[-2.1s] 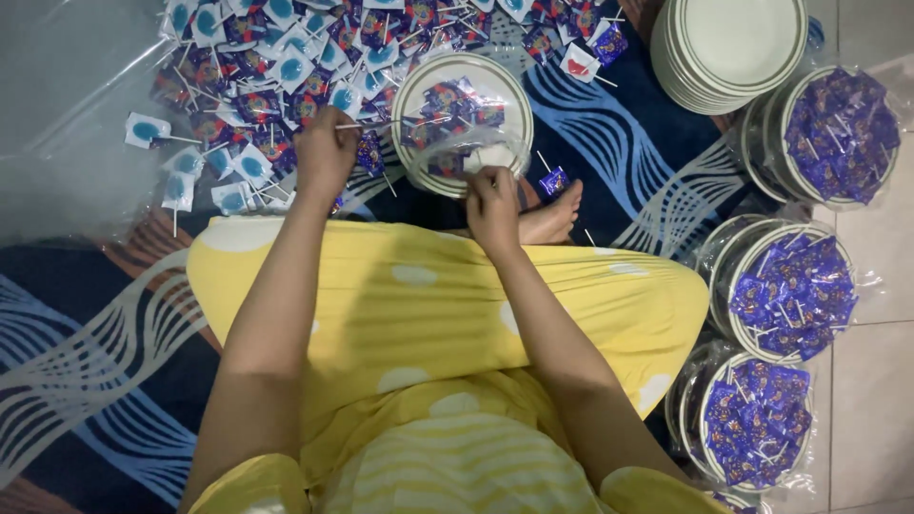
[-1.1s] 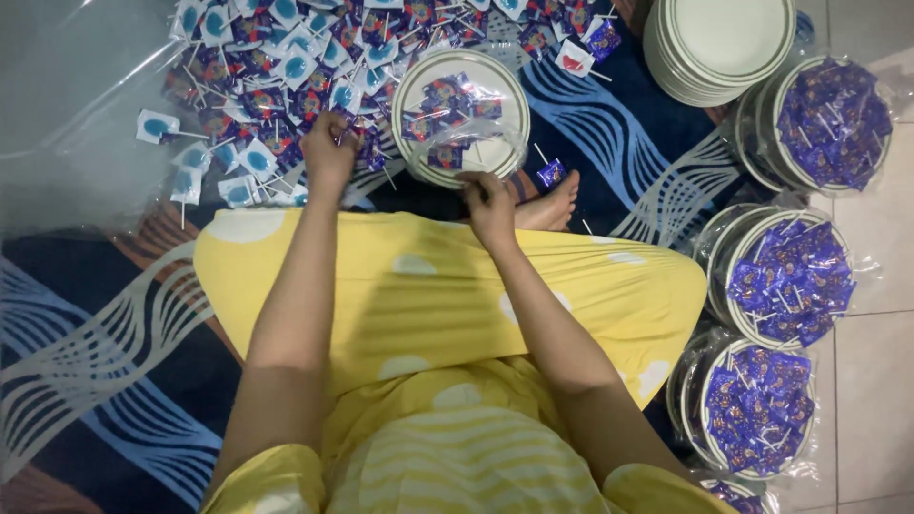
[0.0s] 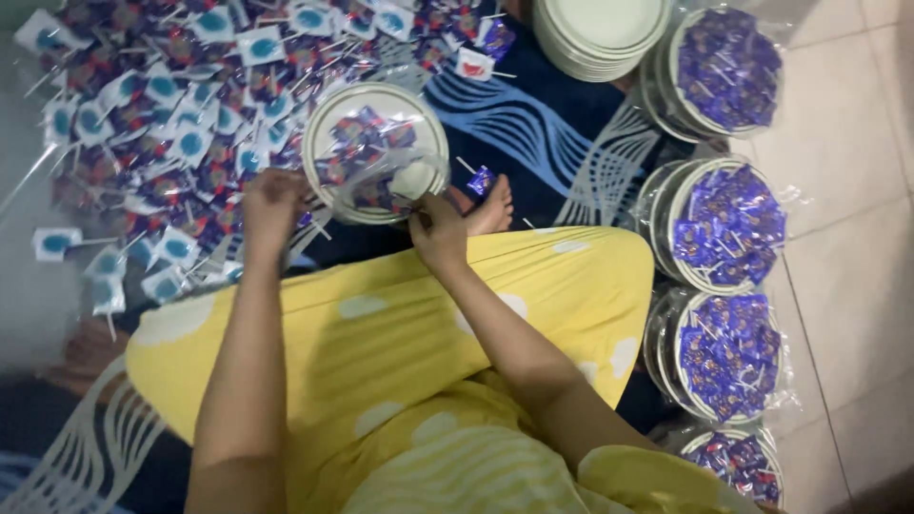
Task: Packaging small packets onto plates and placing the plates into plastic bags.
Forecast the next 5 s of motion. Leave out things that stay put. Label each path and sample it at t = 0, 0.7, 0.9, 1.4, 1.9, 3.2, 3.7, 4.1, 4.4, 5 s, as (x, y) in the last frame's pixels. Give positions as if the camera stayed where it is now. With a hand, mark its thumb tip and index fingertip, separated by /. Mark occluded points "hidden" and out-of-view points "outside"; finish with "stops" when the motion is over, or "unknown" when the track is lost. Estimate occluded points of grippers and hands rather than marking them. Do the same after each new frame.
purple and white wrapped lollipop: hidden (261, 181) (258, 185) (344, 191) hidden hidden hidden hidden hidden hidden
purple and red wrapped lollipop: hidden hidden hidden hidden hidden hidden (258, 160) (380, 204) hidden hidden
left hand: (297, 189)/(302, 176) (269, 186)/(243, 172) (239, 173)/(228, 175) (333, 203)/(342, 185) (304, 204)/(296, 198) (284, 150)/(275, 133) (268, 158)/(258, 145) (382, 211)/(364, 187) (277, 178)/(269, 168) (238, 182)/(235, 176)
right hand: (412, 212)/(414, 203) (386, 205)/(395, 202) (386, 213)/(391, 189) (352, 202)/(352, 177) (427, 197)/(425, 190) (442, 179)/(441, 173) (437, 184)/(436, 178) (397, 218)/(392, 204) (407, 204)/(394, 189) (390, 197)/(398, 174)

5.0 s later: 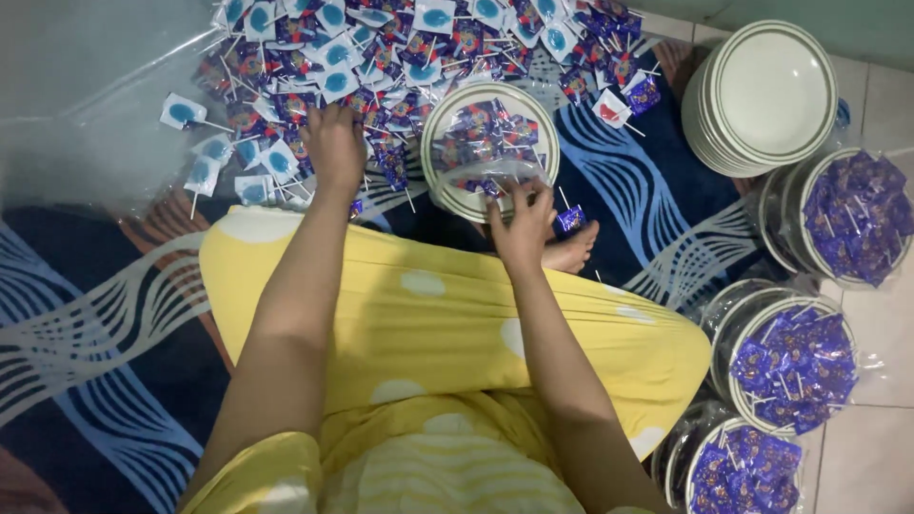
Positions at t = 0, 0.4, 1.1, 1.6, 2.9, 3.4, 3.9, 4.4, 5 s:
blue and white wrapped lollipop: hidden (344, 136) (464, 230) hidden hidden hidden hidden hidden hidden
blue and white wrapped lollipop: hidden hidden hidden (362, 151) (362, 151) (359, 154) (494, 187) hidden hidden
left hand: (356, 130)/(356, 124) (338, 131)/(341, 115) (462, 220)/(460, 199) (353, 165)/(345, 137) (363, 167)/(356, 157) (369, 165)/(356, 157) (496, 219)/(499, 213) (470, 192)/(466, 191) (383, 117)/(372, 78)
right hand: (488, 203)/(505, 185) (505, 216)/(508, 205) (485, 233)/(489, 220) (483, 215)/(479, 192) (506, 219)/(500, 204) (514, 213)/(514, 200) (586, 227)/(585, 218) (570, 189)/(577, 178) (536, 65)/(547, 34)

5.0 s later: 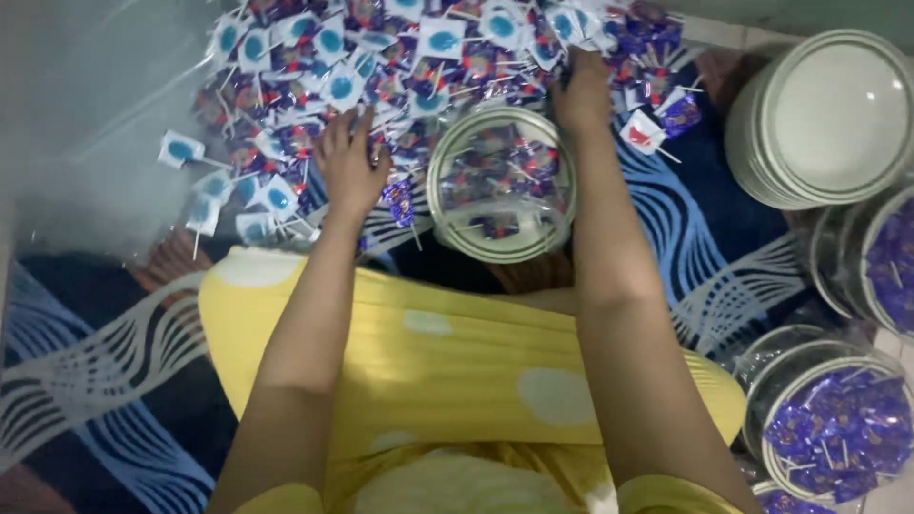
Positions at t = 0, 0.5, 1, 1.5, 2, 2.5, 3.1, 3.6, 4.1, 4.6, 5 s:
purple and red wrapped lollipop: hidden hidden (364, 198) (471, 240) hidden hidden hidden hidden hidden hidden hidden
blue and white wrapped lollipop: hidden hidden hidden hidden hidden hidden hidden hidden (546, 78) (585, 228) (497, 238)
left hand: (384, 150)/(371, 109) (360, 161)/(373, 140) (365, 200)/(357, 175) (458, 251)/(469, 237) (464, 226)/(454, 230) (362, 161)/(363, 163) (463, 234)/(459, 228) (459, 228)/(443, 216) (369, 152)/(358, 122) (378, 166)/(353, 119) (357, 166)/(350, 155)
right hand: (557, 81)/(570, 46) (616, 218)/(611, 209) (504, 257)/(497, 238) (530, 257)/(534, 239) (546, 254)/(545, 249) (555, 252)/(555, 249) (560, 255)/(558, 252) (602, 208)/(601, 204) (543, 98)/(546, 68) (573, 216)/(568, 218) (502, 255)/(499, 242)

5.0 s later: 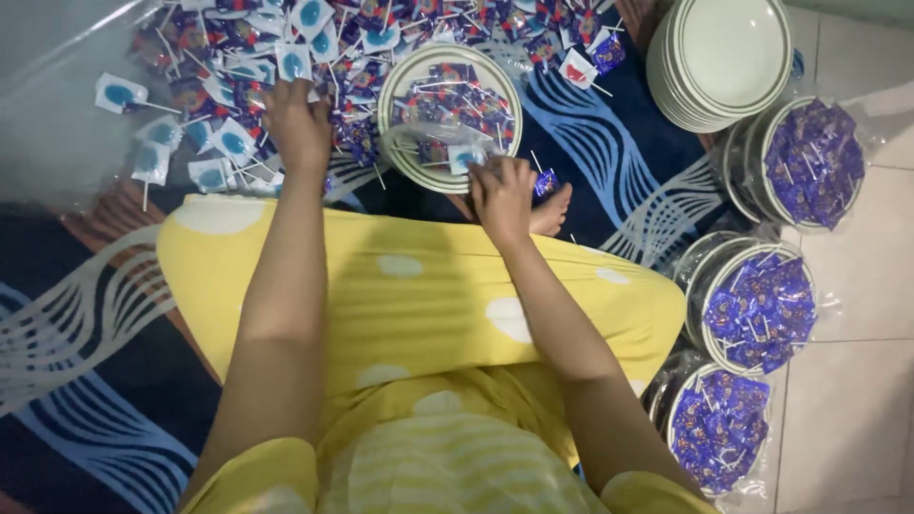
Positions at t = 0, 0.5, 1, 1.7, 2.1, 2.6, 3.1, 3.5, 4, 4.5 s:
blue and white wrapped lollipop: (466, 158) (464, 178) hidden hidden hidden hidden hidden hidden hidden hidden
purple and red wrapped lollipop: hidden hidden hidden hidden hidden (410, 159) (446, 157) hidden hidden hidden
left hand: (319, 103)/(311, 91) (428, 173)/(424, 156) (435, 162)/(444, 150) (277, 128)/(278, 101) (269, 122)/(268, 83) (401, 171)/(403, 147) (443, 150)/(423, 138) (306, 96)/(291, 57) (348, 91)/(320, 68) (341, 94)/(345, 92)
right hand: (472, 176)/(468, 163) (453, 203)/(473, 181) (484, 184)/(488, 159) (475, 186)/(471, 163) (478, 181)/(482, 151) (506, 181)/(510, 160) (516, 176)/(517, 159) (561, 98)/(561, 69) (545, 104)/(542, 75) (512, 179)/(500, 165)

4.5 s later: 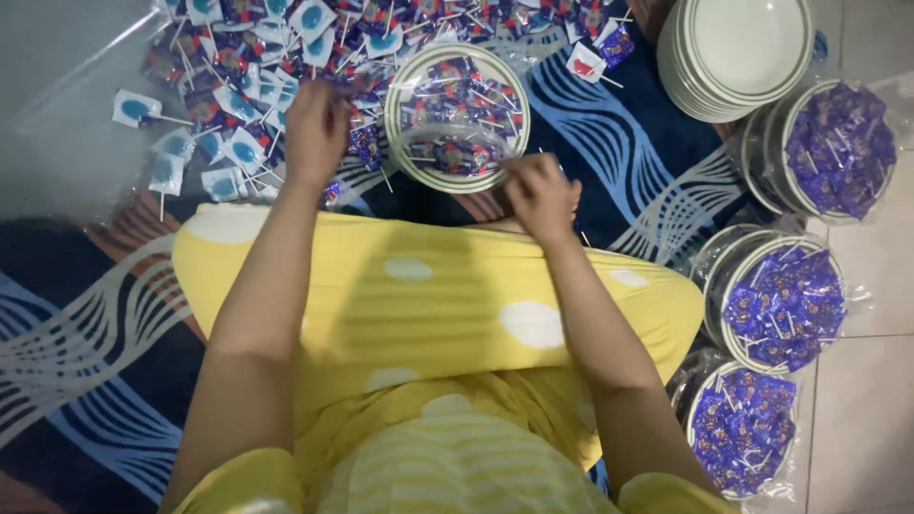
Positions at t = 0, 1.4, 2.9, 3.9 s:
purple and red wrapped lollipop: (340, 103) (447, 153) hidden hidden
left hand: (339, 101)/(344, 98) (441, 181)/(446, 162) (357, 57)/(370, 34) (436, 169)/(443, 164)
right hand: (514, 179)/(501, 166) (487, 179)/(488, 162) (550, 124)/(544, 106) (489, 179)/(492, 165)

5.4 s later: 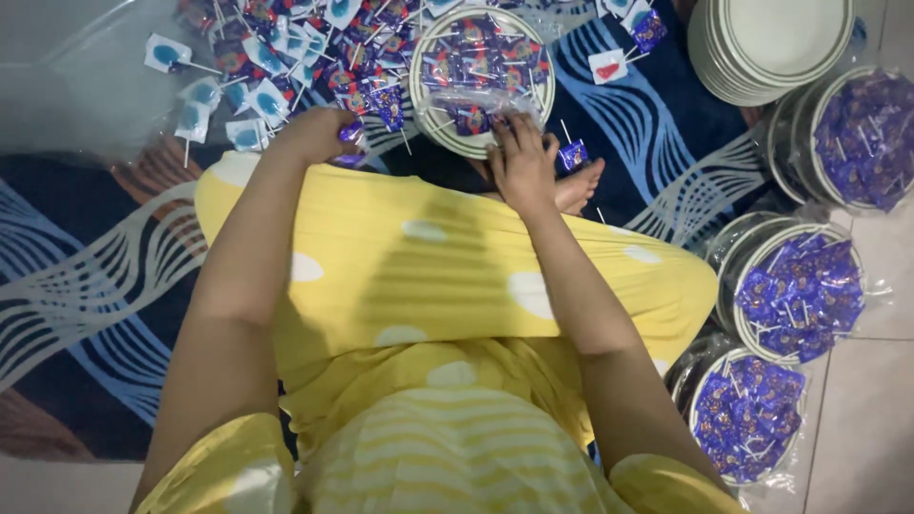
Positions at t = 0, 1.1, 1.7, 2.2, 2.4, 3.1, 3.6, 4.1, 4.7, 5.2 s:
purple and red wrapped lollipop: hidden hidden hidden hidden (231, 67) (457, 110) hidden hidden hidden hidden
purple and red wrapped lollipop: hidden hidden hidden hidden hidden hidden hidden hidden (286, 55) (397, 111)
left hand: (355, 150)/(353, 126) (435, 119)/(414, 98) (303, 72)/(307, 46) (286, 81)/(254, 62) (293, 88)/(268, 76) (458, 139)/(467, 133) (283, 50)/(287, 47) (326, 76)/(305, 46) (277, 60)/(289, 59) (388, 114)/(405, 91)
right hand: (490, 147)/(494, 122) (525, 133)/(528, 116) (526, 124)/(522, 115) (534, 121)/(528, 112) (535, 122)/(530, 115) (531, 123)/(530, 116) (564, 16)/outside (561, 3)/outside (485, 115)/(484, 104) (534, 127)/(532, 114)

